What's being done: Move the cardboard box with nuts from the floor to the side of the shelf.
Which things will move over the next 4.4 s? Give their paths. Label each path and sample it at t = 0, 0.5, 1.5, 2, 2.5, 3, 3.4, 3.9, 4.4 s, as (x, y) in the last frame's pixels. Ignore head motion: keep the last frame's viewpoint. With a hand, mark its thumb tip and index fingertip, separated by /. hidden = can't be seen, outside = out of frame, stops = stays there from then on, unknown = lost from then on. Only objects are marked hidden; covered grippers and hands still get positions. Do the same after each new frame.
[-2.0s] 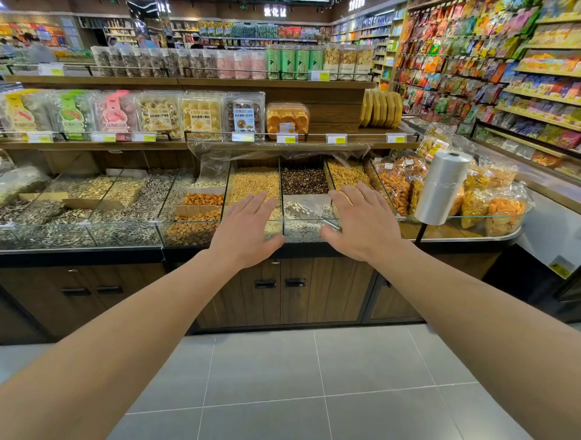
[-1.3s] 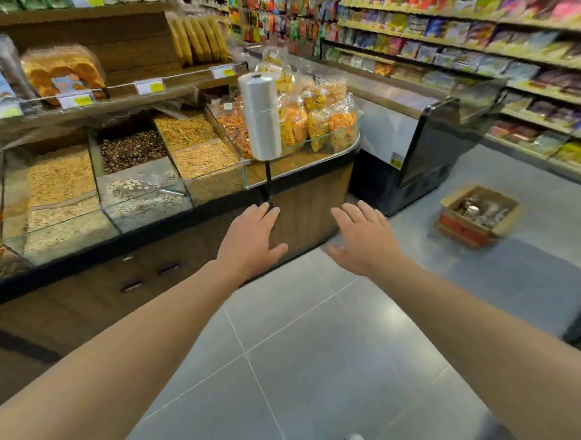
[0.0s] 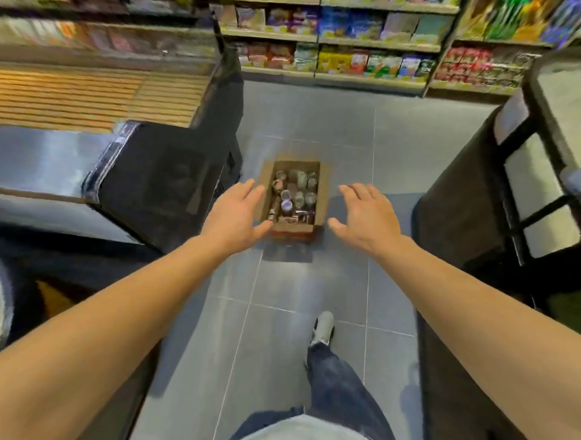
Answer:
open cardboard box: (294, 198) (294, 198) (294, 198) (296, 197) (321, 168) (361, 143) (360, 188) (320, 351) outside
left hand: (272, 220)/(260, 181) (272, 132)/(266, 112) (272, 191)/(269, 181) (271, 190)/(271, 174) (293, 150)/(301, 131) (334, 109)/(354, 87) (368, 136)/(408, 122) (390, 315)/(447, 355) outside
right hand: (331, 218)/(344, 188) (311, 133)/(319, 120) (309, 195)/(318, 185) (319, 195)/(323, 181) (354, 170)/(363, 152) (401, 155)/(428, 129) (383, 226)/(432, 214) outside outside

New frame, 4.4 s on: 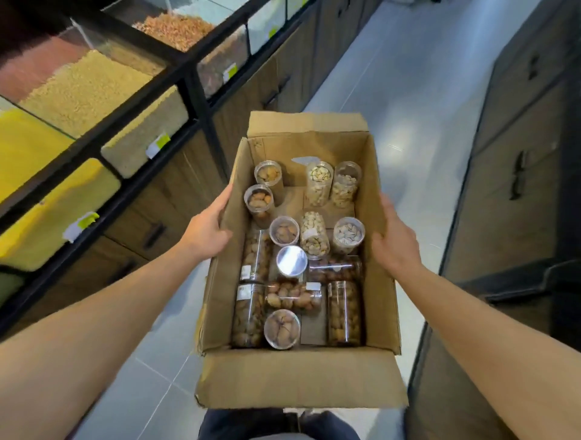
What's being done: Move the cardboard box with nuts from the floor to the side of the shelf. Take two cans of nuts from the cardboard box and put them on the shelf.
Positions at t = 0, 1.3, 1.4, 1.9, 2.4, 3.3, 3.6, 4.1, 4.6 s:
open cardboard box: (301, 259) (325, 144) (321, 150) (313, 162) stops
clear can of pistachios: (314, 235) (314, 235) (314, 235) (314, 235) (314, 235) (322, 145) (324, 147) (333, 103) (365, 59)
clear can of pistachios: (348, 234) (348, 234) (348, 234) (348, 234) (348, 234) (329, 148) (330, 146) (342, 112) (382, 79)
left hand: (232, 229)/(230, 180) (305, 111)/(310, 94) (301, 120)/(307, 104) (294, 139)/(300, 125) (303, 140)/(308, 129) (321, 143)/(323, 139) (323, 151)/(324, 141) (332, 107)/(335, 98) (357, 63)/(376, 55)
right hand: (380, 236)/(382, 189) (357, 129)/(365, 112) (351, 137)/(358, 122) (335, 156)/(342, 144) (328, 151)/(332, 141) (329, 153)/(329, 148) (329, 152)/(330, 147) (343, 118)/(349, 112) (382, 85)/(394, 80)

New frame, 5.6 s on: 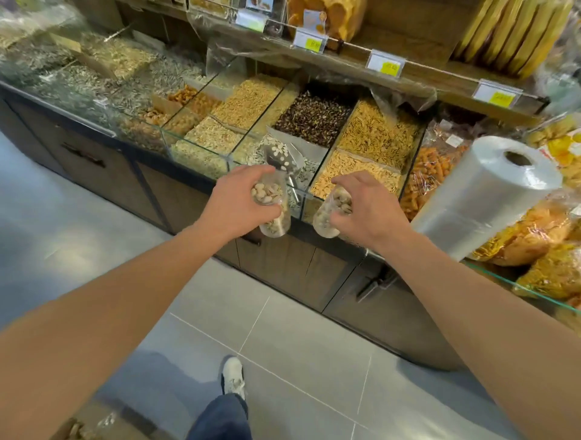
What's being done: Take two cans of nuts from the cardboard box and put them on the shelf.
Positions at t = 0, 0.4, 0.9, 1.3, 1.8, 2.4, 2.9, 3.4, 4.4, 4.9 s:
clear can of pistachios: (271, 203) (292, 94) (324, 35) (329, 4) outside outside (397, 5) (402, 3) (384, 15) hidden
clear can of pistachios: (332, 212) (341, 135) (364, 66) (387, 12) (370, 30) (368, 25) (368, 25) (368, 25) (368, 25) hidden
left hand: (277, 207)/(275, 169) (300, 108)/(300, 81) (329, 45)/(329, 22) (336, 19)/outside (336, 23)/(338, 3) (355, 17)/outside (399, 24)/(406, 3) (401, 21)/(405, 10) (276, 158)/(270, 141) (178, 333)/(151, 323)
right hand: (335, 211)/(333, 176) (342, 127)/(346, 99) (367, 46)/(374, 27) outside (367, 15)/outside (389, 22)/(398, 6) (411, 40)/(423, 24) (411, 41)/(422, 25) (294, 148)/(295, 133) (201, 286)/(184, 270)

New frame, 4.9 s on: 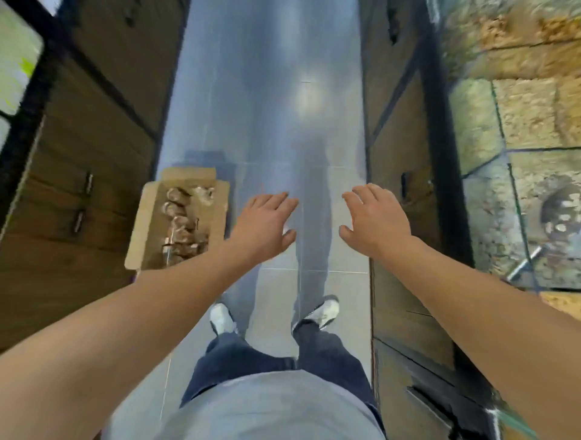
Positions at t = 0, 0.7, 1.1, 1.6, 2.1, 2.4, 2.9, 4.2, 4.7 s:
clear can of pistachios: hidden (200, 193) (200, 193) (200, 193) (199, 191) (201, 194) (162, 179) (454, 237) outside
clear can of pistachios: hidden (214, 195) (214, 195) (214, 195) (211, 194) (217, 196) (191, 191) (540, 310) outside
left hand: (283, 235)/(281, 205) (88, 250)/(80, 230) (118, 213)/(112, 197) (166, 197)/(165, 185) (197, 198)/(199, 185) (200, 201)/(199, 187) (164, 186)/(167, 170) (453, 238)/(536, 209) outside
right hand: (333, 229)/(340, 201) (147, 234)/(151, 212) (165, 200)/(168, 186) (189, 200)/(195, 189) (206, 198)/(209, 186) (212, 205)/(211, 190) (181, 191)/(188, 176) (542, 348)/outside outside

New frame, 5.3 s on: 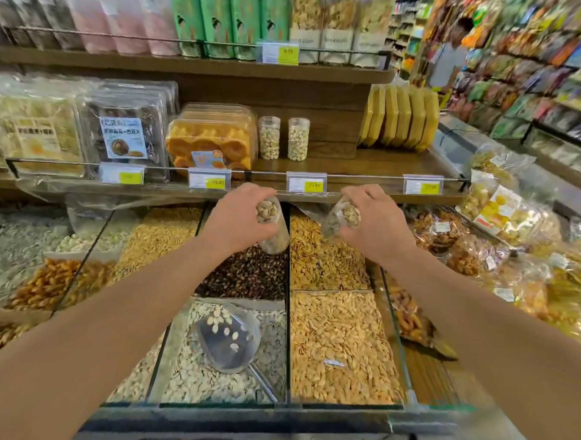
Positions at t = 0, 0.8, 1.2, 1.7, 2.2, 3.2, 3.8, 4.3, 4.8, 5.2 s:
clear can of pistachios: (271, 224) (256, 182) (250, 178) (273, 156) (298, 149) (290, 157) stops
clear can of pistachios: (340, 219) (290, 151) (270, 158) (266, 148) stops
left hand: (275, 224)/(273, 190) (259, 181)/(258, 158) (254, 177)/(253, 155) (279, 152)/(280, 130) (304, 147)/(306, 129) (205, 296)/(195, 272) outside unknown
right hand: (343, 225)/(342, 191) (288, 146)/(288, 121) (263, 143)/(263, 121) (302, 157)/(304, 134) (321, 165)/(322, 142) (235, 278)/(223, 246) outside unknown

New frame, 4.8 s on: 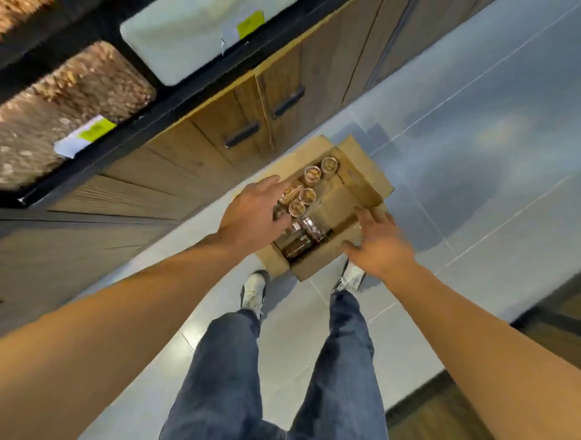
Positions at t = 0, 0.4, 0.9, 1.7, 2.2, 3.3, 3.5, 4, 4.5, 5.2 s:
clear can of brown nuts: (312, 175) (312, 175) (312, 175) (315, 180) (335, 167) outside hidden hidden hidden hidden
clear can of brown nuts: (330, 166) (330, 166) (330, 166) (329, 174) (368, 180) outside hidden hidden hidden hidden
left hand: (288, 211)/(290, 175) (311, 200)/(301, 181) (319, 189)/(312, 174) (317, 188)/(314, 172) (337, 178)/(341, 154) outside unknown
right hand: (344, 238)/(357, 207) (347, 200)/(348, 178) (331, 184)/(332, 167) (332, 179)/(330, 164) (370, 188)/(373, 165) outside unknown

